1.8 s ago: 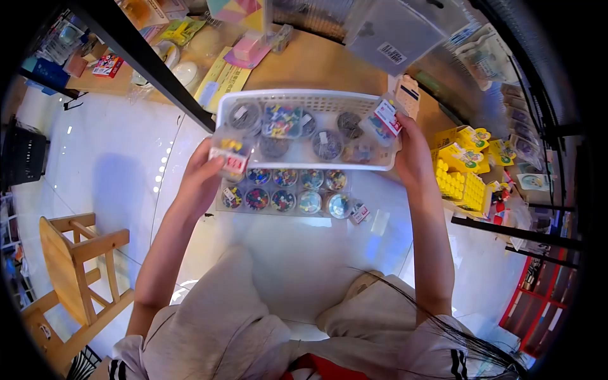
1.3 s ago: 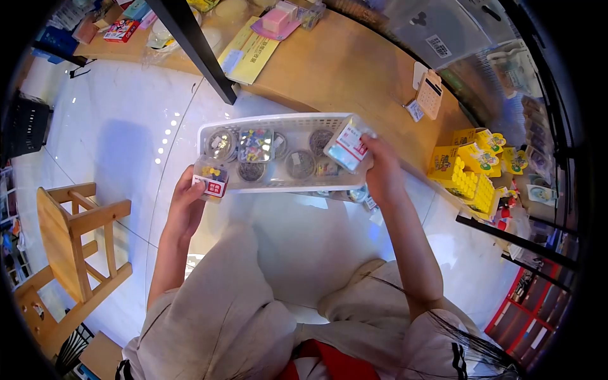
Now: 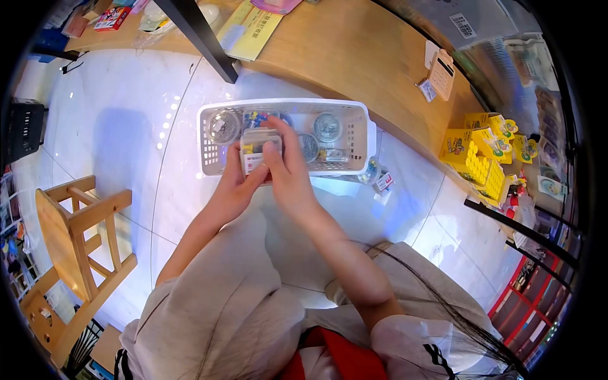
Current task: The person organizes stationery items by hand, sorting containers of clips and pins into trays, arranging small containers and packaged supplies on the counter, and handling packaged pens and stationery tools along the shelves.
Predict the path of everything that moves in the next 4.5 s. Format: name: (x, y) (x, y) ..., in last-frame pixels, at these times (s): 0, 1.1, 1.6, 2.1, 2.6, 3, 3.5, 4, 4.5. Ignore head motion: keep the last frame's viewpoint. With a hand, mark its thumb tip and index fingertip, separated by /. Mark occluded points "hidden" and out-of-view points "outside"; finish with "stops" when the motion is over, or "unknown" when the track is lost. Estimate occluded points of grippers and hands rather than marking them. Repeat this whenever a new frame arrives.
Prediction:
small labeled pushpin box with yellow pins: (258, 156) (401, 93) stops
small clear pushpin box with red label: (261, 140) (404, 85) (410, 89) stops
square clear box of multicolored pins: (258, 120) (212, 120) (195, 166) (189, 169) stops
round clear tub of paper clips: (223, 127) (223, 127) (223, 127) (223, 127) (223, 127) (223, 127) (223, 127) (227, 127) (231, 140)
round clear tub of paper clips: (306, 148) (306, 148) (306, 148) (280, 122) (287, 133) (259, 126) (256, 125) (256, 126) (253, 154)
round clear tub of paper clips: (253, 150) (253, 150) (253, 150) (253, 150) (258, 158) (258, 157) (299, 148) hidden hidden
left hand: (266, 164)/(255, 139) (204, 138)/(203, 111) (196, 182)/(195, 163) (189, 169)/(186, 153) (260, 169)/(254, 157) (263, 166)/(261, 162) (276, 166)/(271, 152) (230, 150)/(230, 116) (225, 157)/(234, 130)
right hand: (262, 143)/(273, 118) (415, 82)/(416, 84) (314, 121)/(312, 103) (273, 139)/(285, 105) (282, 150)/(293, 112) (263, 148)/(265, 112) (306, 152)/(299, 133) (257, 143)/(283, 127) (249, 163)/(260, 142)

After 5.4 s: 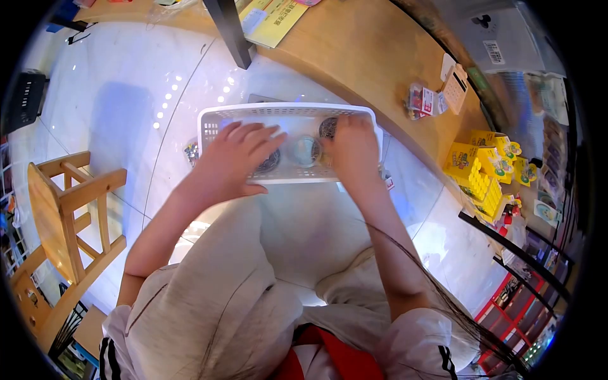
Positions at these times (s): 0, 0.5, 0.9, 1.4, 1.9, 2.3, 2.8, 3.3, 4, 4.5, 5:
small labeled pushpin box with yellow pins: (419, 102) (419, 102) (419, 102) (419, 102) (419, 102) (419, 102) (419, 102) (419, 102) (425, 97) (342, 183) (335, 164)
small clear pushpin box with red label: (426, 99) (426, 99) (426, 99) (426, 99) (426, 99) (426, 99) (426, 99) (426, 99) (429, 93) (337, 170) (332, 147)
small labeled pushpin box with green and red pins: hidden hidden hidden (334, 169) (335, 158) (391, 140) (411, 134) (361, 153) (314, 147) (280, 114) (316, 133)
square clear box of multicolored pins: (192, 153) (192, 153) (190, 149) (189, 145) (256, 135) (320, 139) (340, 159) (347, 177) (347, 177) hidden hidden
round clear tub of paper clips: (229, 147) (224, 158) stops
round clear tub of paper clips: (332, 130) (327, 131) (296, 160) (302, 173) stops
left hand: (263, 181)/(280, 136) (300, 163)/(312, 124) (204, 111)/(212, 98) (198, 153)/(183, 131) (263, 166)/(256, 105) (316, 169)/(334, 117) (329, 164)/(340, 146) (343, 170)/(352, 127) (306, 154)/(315, 127) (265, 117)/(285, 96) (315, 162)/(324, 129)
right hand: (331, 140)/(345, 121) (315, 134)/(341, 125) (287, 169)/(302, 148) (338, 167)/(329, 151) (340, 140)/(335, 130) (412, 119)/(400, 110) (433, 113)/(419, 109) (377, 128)/(370, 124) (407, 104)/(432, 85) (351, 184)/(344, 162) (340, 166)/(336, 125)

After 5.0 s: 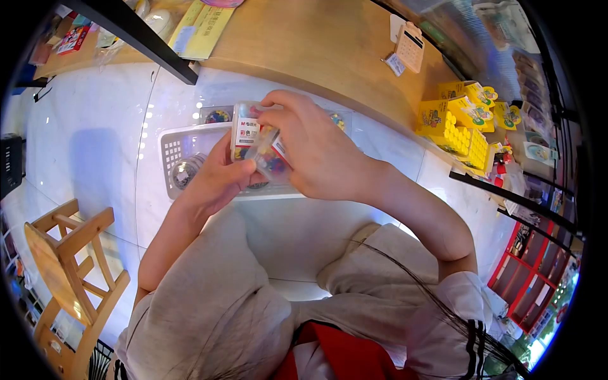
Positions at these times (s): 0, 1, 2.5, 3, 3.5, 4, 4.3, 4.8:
small labeled pushpin box with yellow pins: (274, 157) (298, 165) (295, 179) (302, 177) (300, 164) (313, 161) stops
small clear pushpin box with red label: (266, 141) (291, 145) (291, 151) (300, 159) (296, 150) (309, 146) stops
small labeled pushpin box with green and red pins: (247, 131) (223, 133) (258, 138) (253, 135) (247, 113) (252, 117) (262, 120) (287, 161)
left hand: (251, 160)/(264, 124) (231, 145)/(231, 121) (275, 155)/(273, 119) (269, 142)/(275, 124) (259, 108)/(265, 94) (221, 97)/(266, 98) (240, 102)/(266, 100) (238, 94)/(273, 94)
right hand: (286, 156)/(262, 117) (291, 154)/(286, 128) (295, 190)/(295, 166) (314, 189)/(313, 169) (305, 176)/(291, 151) (292, 148)/(292, 111) (272, 133)/(265, 106) (298, 163)/(280, 158)

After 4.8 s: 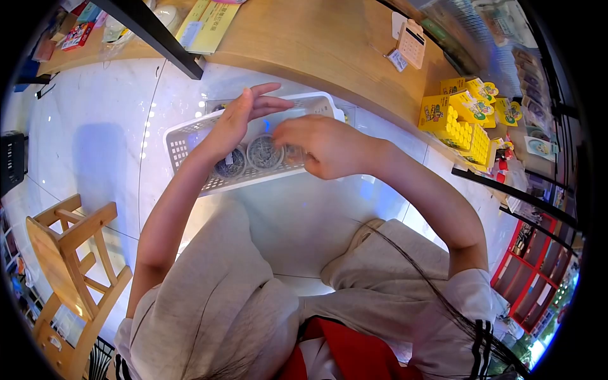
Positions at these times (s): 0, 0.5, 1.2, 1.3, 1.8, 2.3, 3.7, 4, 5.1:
white perforated plastic basket: (251, 143) (260, 140) (264, 140) (263, 141) (257, 140) stops
small labeled pushpin box with green and red pins: (293, 152) (294, 152) (294, 152) (294, 152) (294, 152) (294, 152) (292, 148) (294, 133) (315, 116)
small clear pushpin box with red label: (367, 155) (367, 155) (364, 159) (371, 153) (314, 117) (305, 116) (304, 119) hidden hidden
left hand: (246, 84)/(279, 87) (284, 170)/(296, 135) (285, 175)/(290, 134) (287, 173)/(292, 129) (291, 171)/(300, 136) (287, 166)/(292, 133) (285, 164)/(296, 130) (283, 145)/(300, 114) (285, 139)/(294, 125)
right hand: (303, 153)/(286, 148) (347, 117)/(349, 113) (362, 168)/(369, 152) (367, 161)/(375, 149) (328, 126)/(325, 111) (321, 123)/(318, 118) (318, 122)/(317, 119) (309, 129)/(296, 107) (331, 128)/(328, 106)

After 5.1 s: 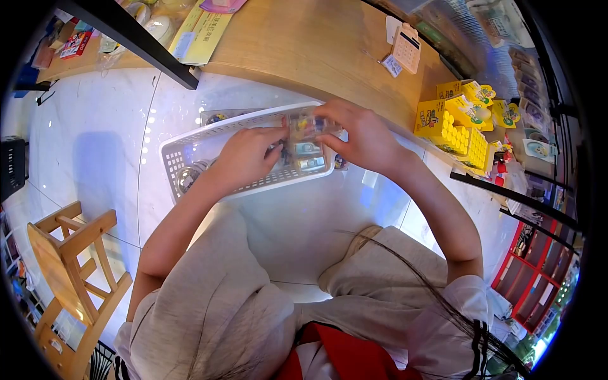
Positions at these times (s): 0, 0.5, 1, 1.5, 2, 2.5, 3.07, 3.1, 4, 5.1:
white perforated plastic basket: (247, 150) (247, 150) (251, 148) (248, 151) (245, 155) (251, 159) (250, 156) (250, 156) (248, 155) (210, 158)
small clear stationery box: hidden hidden hidden outside outside outside (288, 140) (287, 143) (281, 149) hidden
left hand: (277, 149)/(287, 136) (278, 152)/(281, 145) (280, 152)/(279, 139) (275, 150)/(283, 126) (175, 166)/(182, 161) (174, 163)/(186, 159) (174, 161)/(187, 159) (175, 161)/(188, 159) (173, 159)/(187, 158) (139, 189)/(152, 178)
right hand: (322, 138)/(319, 117) (318, 135)/(315, 118) (321, 135)/(334, 109) (320, 127)/(318, 124) (320, 122)/(322, 125) outside (289, 123)/(298, 109) (287, 132)/(296, 117) (281, 149)/(278, 126) (336, 107)/(341, 92)

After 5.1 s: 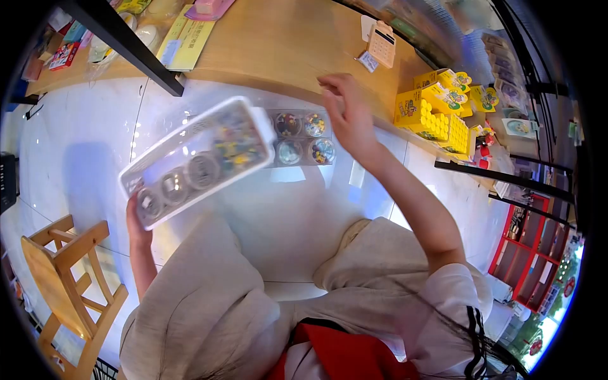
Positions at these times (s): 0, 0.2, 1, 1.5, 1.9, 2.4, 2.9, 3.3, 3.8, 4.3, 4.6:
white perforated plastic basket: (198, 161) (149, 181) (202, 152) (293, 49) (313, 36) outside outside stops
pink packaged stationery item: (209, 8) (209, 8) (209, 8) (209, 8) (209, 8) (209, 8) (210, 3) outside outside outside outside
yellow paper booklet: (185, 40) (185, 40) (185, 40) (185, 40) (185, 40) (185, 40) (185, 40) (185, 40) (187, 29) (185, 27) (182, 26)
left hand: (130, 195)/(142, 185) (112, 228)/(119, 217) (136, 175)/(152, 167) (211, 45)/(225, 44) (220, 20)/(221, 24) outside (205, 16)/outside outside (193, 55)/(194, 34) (201, 54)/(196, 34) (201, 58)/(196, 37)
right hand: (316, 101)/(320, 86) (318, 155)/(321, 134) (282, 161)/(278, 142) (374, 84)/(357, 85) (350, 91)/(350, 84) (350, 26)/(354, 30) (353, 71)/(362, 61) (329, 96)/(338, 75) (293, 113)/(294, 89) outside outside

